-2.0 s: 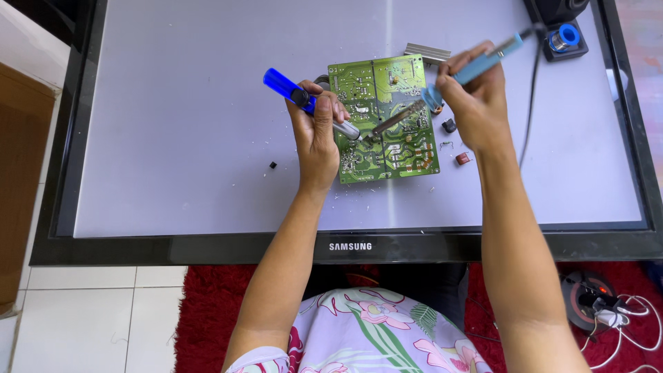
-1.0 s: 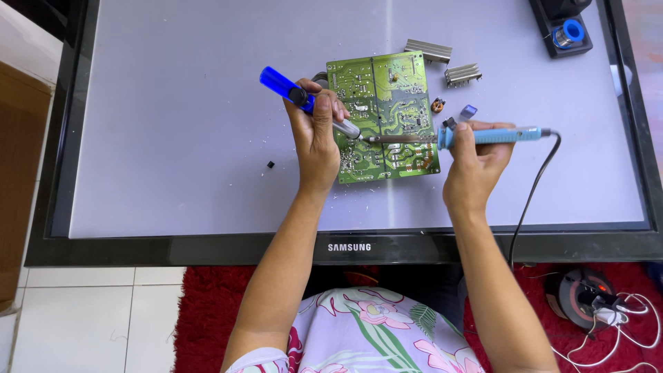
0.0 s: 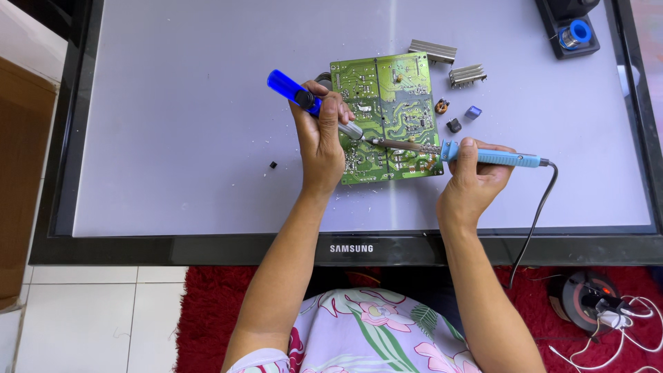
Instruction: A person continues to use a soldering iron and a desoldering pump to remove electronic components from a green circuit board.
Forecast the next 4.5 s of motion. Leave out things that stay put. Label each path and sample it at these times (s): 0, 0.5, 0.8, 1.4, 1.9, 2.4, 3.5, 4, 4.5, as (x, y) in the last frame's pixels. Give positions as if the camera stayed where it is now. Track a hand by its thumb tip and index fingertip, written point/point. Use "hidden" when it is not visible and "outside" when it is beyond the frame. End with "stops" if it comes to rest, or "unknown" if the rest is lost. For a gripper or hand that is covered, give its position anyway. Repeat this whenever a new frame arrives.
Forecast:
light blue soldering iron: (456, 151) (456, 152) (477, 155) (476, 154) (464, 150) (459, 149) (459, 146) (463, 127) (443, 143)
blue and silver desoldering pump: (316, 106) (316, 106) (324, 107) (292, 104) (287, 117) (285, 104) (295, 103) (304, 120) (317, 152)
left hand: (329, 100)/(327, 91) (329, 101)/(327, 92) (338, 102)/(336, 95) (286, 98)/(299, 90) (252, 101)/(294, 119) (273, 94)/(296, 89) (284, 92)/(300, 84) (310, 97)/(304, 95) (330, 136)/(324, 130)
right hand: (468, 137)/(481, 151) (469, 136)/(481, 150) (494, 144)/(500, 158) (495, 140)/(503, 151) (483, 137)/(491, 146) (476, 139)/(484, 144) (474, 131)/(484, 141) (483, 133)/(486, 133) (433, 165)/(437, 153)

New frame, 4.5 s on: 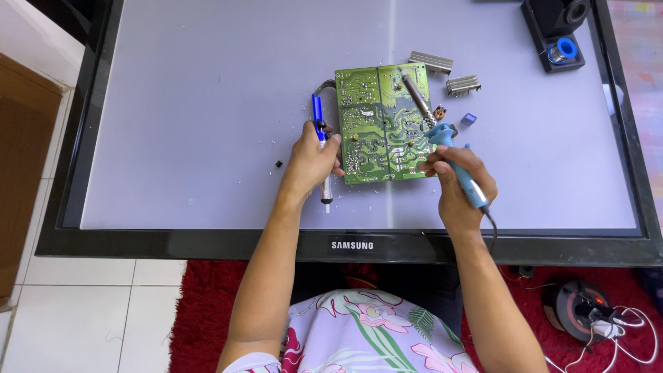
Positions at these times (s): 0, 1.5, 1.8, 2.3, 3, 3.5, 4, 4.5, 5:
light blue soldering iron: (443, 142) (460, 94) (471, 90) (466, 92) (458, 100) (443, 119) (450, 119) stops
blue and silver desoldering pump: (323, 151) (361, 139) (363, 137) (368, 139) (363, 143) (353, 142) (351, 136) stops
green circuit board: (385, 123) (396, 95) (400, 90) (397, 90) (395, 94) (394, 101) stops
left hand: (336, 136)/(330, 131) (378, 118)/(374, 119) (383, 115)/(382, 113) (384, 114)/(383, 115) (377, 115)/(377, 118) (370, 116)/(364, 123) (377, 123)/(369, 111) (378, 127)/(369, 120) (378, 124)/(369, 115)
right hand: (434, 163)/(438, 152) (431, 121)/(438, 128) (440, 114)/(456, 120) (434, 117)/(451, 123) (427, 127)/(439, 135) (421, 143)/(425, 151) stops

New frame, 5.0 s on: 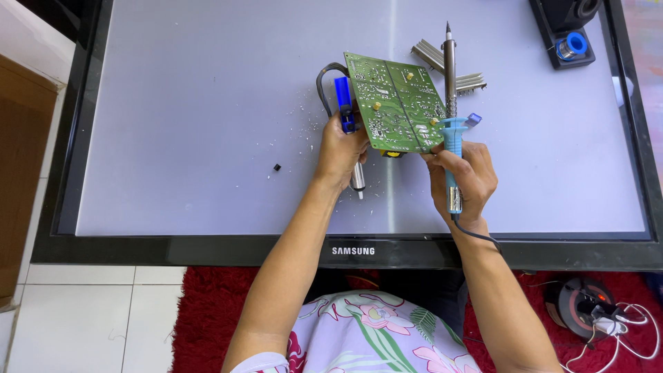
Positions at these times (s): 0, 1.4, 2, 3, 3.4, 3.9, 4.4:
light blue soldering iron: (453, 125) (482, 110) (455, 123) (437, 144) (439, 144) (440, 142) (432, 145)
left hand: (378, 126)/(369, 116) (390, 114)/(371, 102) (374, 127)/(367, 122) (367, 126)/(360, 128) (367, 128)/(360, 127) (369, 127)/(363, 129) (375, 123)/(367, 127)
right hand: (427, 148)/(430, 158) (449, 135)/(458, 145) (428, 148)/(432, 159) (422, 165)/(419, 172) (425, 165)/(422, 172) (424, 164)/(421, 171) (418, 167)/(416, 174)

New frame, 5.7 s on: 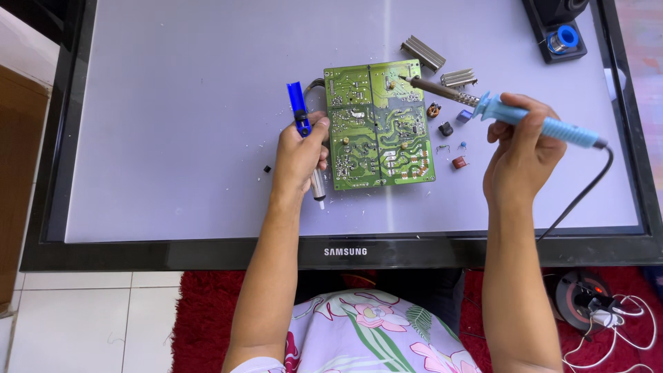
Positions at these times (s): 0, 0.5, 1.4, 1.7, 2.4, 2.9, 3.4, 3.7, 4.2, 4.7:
light blue soldering iron: (499, 110) (470, 112) (451, 129) (451, 131) (436, 111) (441, 117) (447, 133) stops
blue and silver desoldering pump: (307, 143) (263, 100) (283, 117) (286, 124) (293, 126) (295, 126) (292, 126) stops
left hand: (325, 121)/(325, 116) (261, 70)/(272, 76) (309, 100)/(286, 100) (306, 111)/(288, 111) (318, 116)/(301, 118) (322, 117)/(305, 118) (319, 117)/(301, 118) stops
right hand: (542, 113)/(508, 101) (511, 87)/(484, 108) (484, 104)/(467, 122) (482, 107)/(466, 126) (444, 85)/(447, 97) (452, 92)/(456, 105) (467, 112)/(464, 128) (463, 107)/(468, 118) (473, 104)/(476, 112) (472, 106)/(481, 112)

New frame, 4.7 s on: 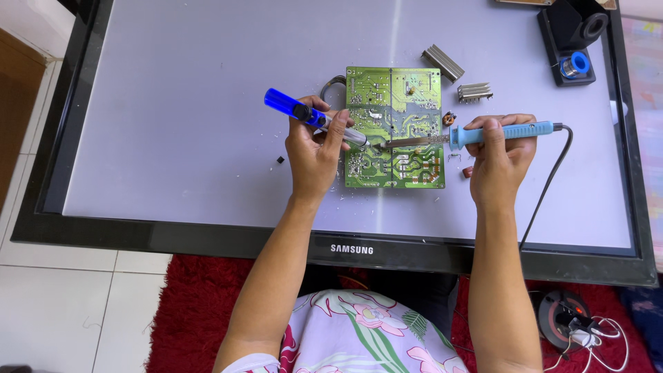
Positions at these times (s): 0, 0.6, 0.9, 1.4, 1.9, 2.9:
light blue soldering iron: (465, 137) (465, 145) (463, 160) (459, 175) (466, 153) (467, 128)
right hand: (494, 115)/(501, 122) (487, 128)/(503, 137) (485, 146)/(500, 158) (484, 165)/(494, 180) (487, 136)/(499, 149) (493, 107)/(505, 114)

